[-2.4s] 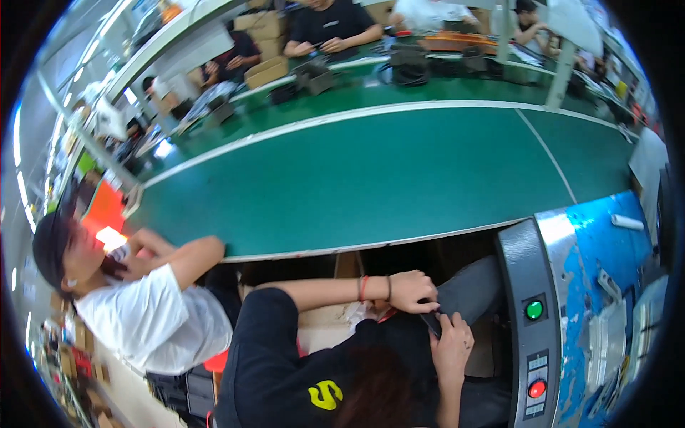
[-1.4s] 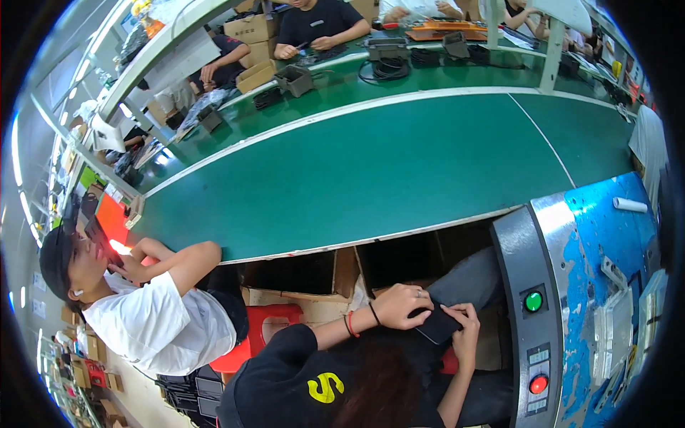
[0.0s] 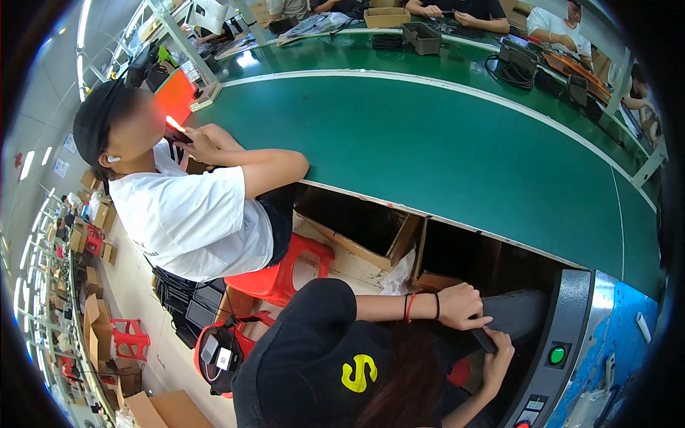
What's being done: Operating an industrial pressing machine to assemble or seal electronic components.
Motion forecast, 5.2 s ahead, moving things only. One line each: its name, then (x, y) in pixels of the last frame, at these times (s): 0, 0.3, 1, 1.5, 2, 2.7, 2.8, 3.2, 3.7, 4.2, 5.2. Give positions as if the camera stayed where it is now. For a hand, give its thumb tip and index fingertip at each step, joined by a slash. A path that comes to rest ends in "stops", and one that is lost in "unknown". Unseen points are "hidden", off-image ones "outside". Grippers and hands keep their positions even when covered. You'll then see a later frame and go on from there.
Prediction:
flat black rectangular panel: (484, 339) (494, 337) (494, 334) (496, 336) (499, 337) (503, 335) (499, 335) (503, 336) (504, 334) (508, 327) (499, 332)
left hand: (485, 319)/(469, 316) (497, 318)/(473, 311) (501, 312)/(476, 306) (506, 314)/(479, 306) (509, 311)/(484, 304) (515, 310)/(489, 305) (517, 308)/(491, 303) (515, 311)/(490, 306) (516, 307)/(493, 304) (517, 301)/(496, 299) (507, 303)/(486, 303)
right hand: (491, 346)/(490, 329) (496, 341)/(496, 326) (490, 333)/(494, 328) (489, 339)/(494, 333) (490, 339)/(494, 337) (493, 339)/(498, 335) (493, 344)/(498, 339) (492, 338)/(497, 335) (498, 335)/(505, 330) (502, 325)/(507, 320) (493, 336)/(497, 330)

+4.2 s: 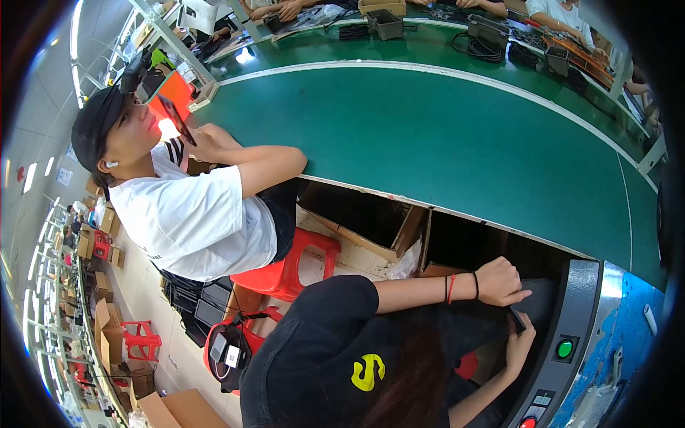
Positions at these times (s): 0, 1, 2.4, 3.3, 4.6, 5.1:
left hand: (524, 293)/(503, 290) (514, 295)/(493, 295) (517, 285)/(495, 287) (510, 282)/(493, 283) (522, 295)/(512, 292) (519, 292)/(509, 289)
right hand: (510, 317)/(515, 312) (500, 328)/(504, 323) (505, 327)/(508, 314) (502, 316)/(507, 308) (520, 328)/(524, 307) (508, 328)/(518, 305)

